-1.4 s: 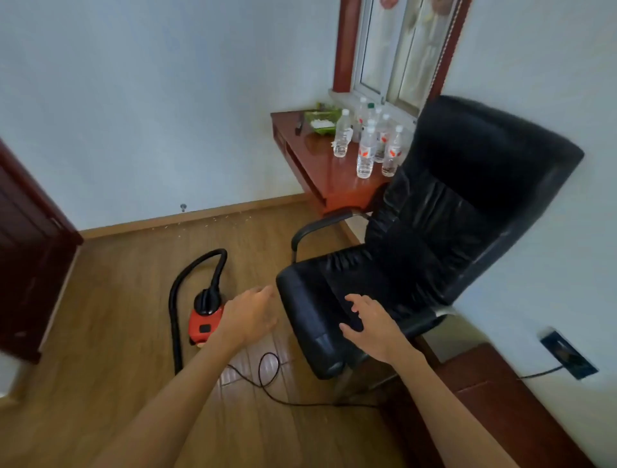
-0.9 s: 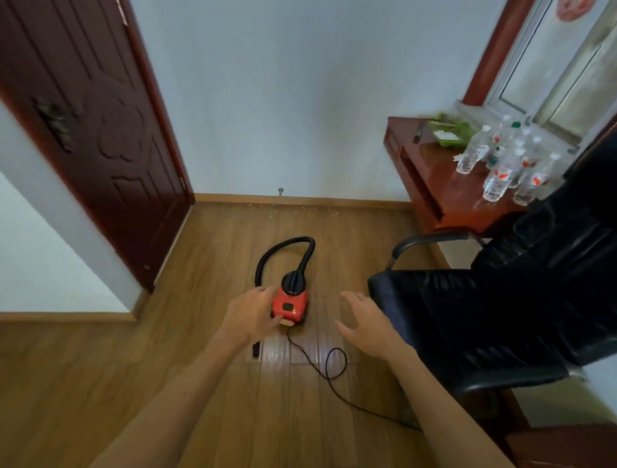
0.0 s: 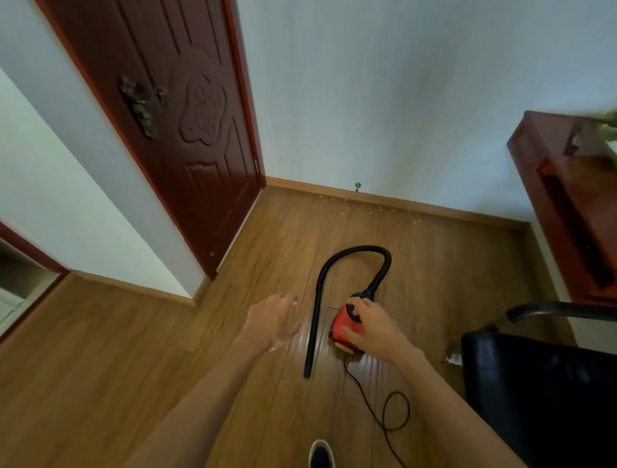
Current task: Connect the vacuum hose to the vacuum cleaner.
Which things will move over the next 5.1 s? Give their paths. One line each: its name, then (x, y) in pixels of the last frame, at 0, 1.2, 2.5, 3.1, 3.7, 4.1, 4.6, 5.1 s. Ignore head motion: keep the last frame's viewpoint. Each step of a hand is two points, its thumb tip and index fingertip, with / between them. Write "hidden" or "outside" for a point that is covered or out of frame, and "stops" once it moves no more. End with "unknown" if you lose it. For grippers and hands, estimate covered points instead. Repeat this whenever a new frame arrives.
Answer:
black vacuum hose with nozzle: (320, 285) (320, 285) (320, 285) (320, 285) (320, 285) (314, 286) (305, 311) (316, 298)
left hand: (305, 321)/(300, 298) (285, 225)/(291, 217) (336, 234)/(347, 236) (325, 273)/(332, 274) (317, 296)/(322, 298) (315, 299)/(323, 305) (315, 297)/(321, 302) (325, 279)/(331, 285)
right hand: (341, 325)/(344, 299) (303, 244)/(318, 236) (323, 256)/(336, 266) (316, 291)/(316, 297) (314, 316)/(311, 321) (319, 321)/(313, 324) (317, 317)/(312, 319) (333, 293)/(331, 302)

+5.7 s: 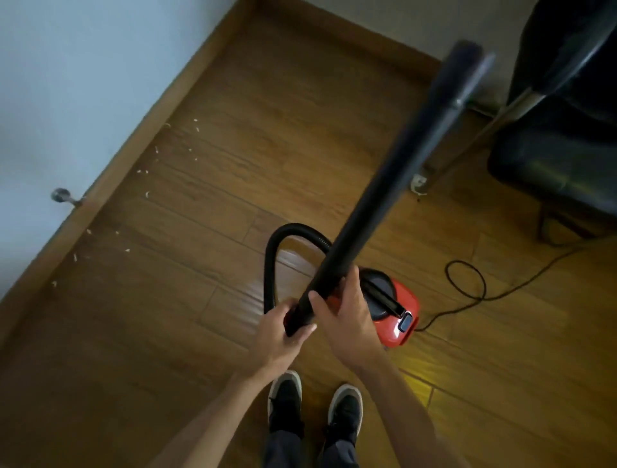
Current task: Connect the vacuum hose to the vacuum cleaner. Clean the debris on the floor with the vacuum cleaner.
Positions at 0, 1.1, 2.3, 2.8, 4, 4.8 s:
black vacuum hose with nozzle: (323, 282) (211, 312) (255, 315) (275, 312) (295, 313) (299, 313)
left hand: (316, 324)/(311, 313) (200, 320)/(204, 320) (260, 304)/(252, 301) (308, 310)/(296, 305) (347, 314)/(336, 308) (345, 308)/(337, 304)
right hand: (312, 292)/(327, 259) (140, 306)/(141, 285) (261, 297)/(263, 289) (365, 337)/(365, 332) (377, 326)/(408, 319) (376, 326)/(408, 319)

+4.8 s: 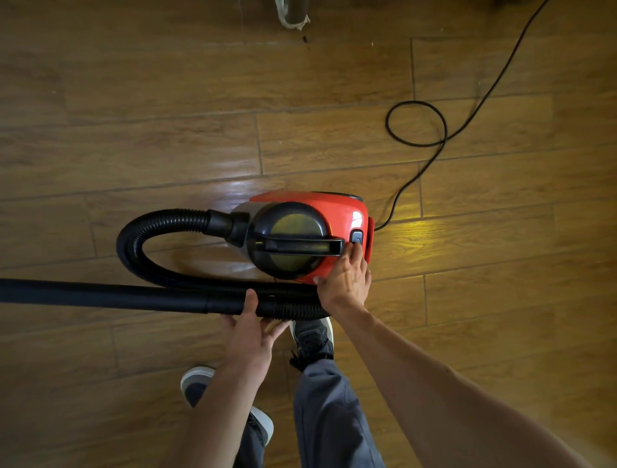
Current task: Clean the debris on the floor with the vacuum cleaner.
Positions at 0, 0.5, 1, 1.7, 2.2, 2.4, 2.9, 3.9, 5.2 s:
black vacuum hose with nozzle: (224, 302) (215, 308) (197, 326) (111, 404) outside outside outside outside outside
left hand: (256, 292)/(246, 287) (246, 298)/(229, 293) (227, 313)/(214, 313) (135, 399)/(122, 399) outside outside outside outside outside
right hand: (318, 276)/(356, 240) (324, 280)/(358, 244) (229, 250)/(239, 225) (43, 417)/(63, 377) outside outside outside outside outside

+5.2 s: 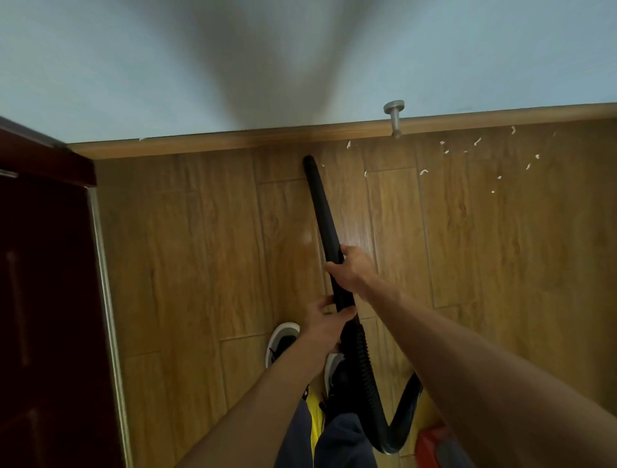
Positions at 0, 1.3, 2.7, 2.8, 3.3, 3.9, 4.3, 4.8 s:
black vacuum hose with nozzle: (344, 299) (386, 294) (473, 267) (472, 261) (503, 296) (487, 260) (487, 244) (519, 227)
left hand: (357, 306)/(348, 296) (404, 307)/(397, 293) (501, 283)/(486, 270) (498, 276)/(483, 264) (537, 312)/(522, 293) (517, 271)/(518, 255) (515, 253)/(511, 239) (546, 234)/(547, 219)
right hand: (326, 262)/(332, 255) (371, 255)/(378, 256) (464, 231)/(462, 233) (460, 227)/(460, 227) (496, 261)/(493, 265) (476, 226)/(473, 229) (478, 209)/(478, 214) (509, 196)/(508, 202)

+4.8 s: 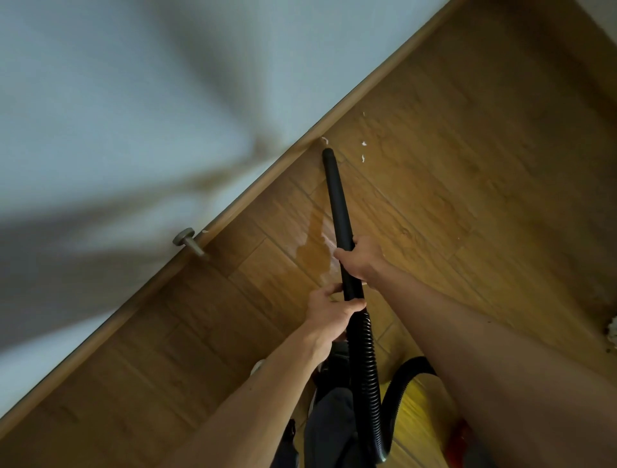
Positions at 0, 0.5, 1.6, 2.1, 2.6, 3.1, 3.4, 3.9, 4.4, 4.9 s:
black vacuum hose with nozzle: (353, 289) (395, 303) (391, 225) (436, 213) (418, 182) (442, 175) (411, 160) (424, 208) (387, 237) (372, 279)
left hand: (368, 299)/(359, 286) (421, 314)/(406, 294) (410, 226)/(402, 215) (456, 211)/(443, 203) (436, 181)/(424, 174) (458, 175)/(448, 171) (427, 161)/(418, 159) (443, 210)/(435, 197) (405, 241)/(395, 229) (390, 287)/(376, 273)
right hand: (334, 249)/(342, 247) (373, 260)/(379, 260) (374, 190)/(379, 189) (428, 181)/(433, 188) (403, 149)/(412, 152) (431, 145)/(442, 154) (399, 127)/(410, 134) (414, 176)/(422, 180) (374, 200)/(375, 200) (357, 237)/(360, 235)

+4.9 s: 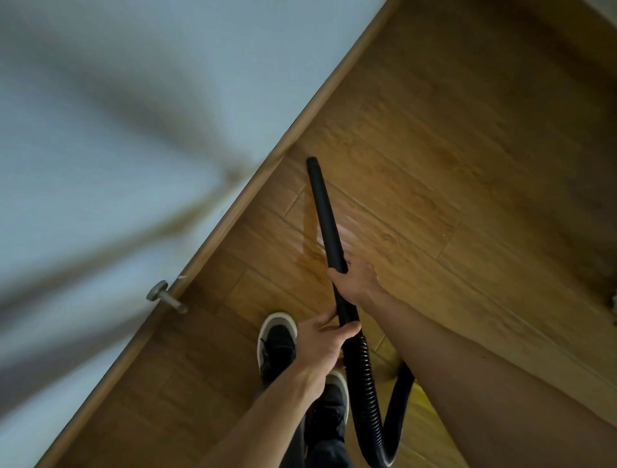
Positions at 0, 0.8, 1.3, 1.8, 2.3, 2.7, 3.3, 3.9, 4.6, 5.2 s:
black vacuum hose with nozzle: (347, 311) (378, 356) (391, 398) (351, 408) (403, 438) (339, 445) outside outside outside outside
left hand: (362, 323)/(349, 305) (398, 375)/(385, 354) (415, 424)/(402, 403) (372, 434)/(362, 415) outside/(415, 440) outside/(354, 454) outside outside outside outside
right hand: (328, 268)/(332, 262) (357, 305)/(360, 296) (367, 342)/(370, 339) (319, 358)/(322, 353) (371, 377)/(374, 370) (307, 393)/(313, 385) (315, 441)/(323, 423) outside outside outside

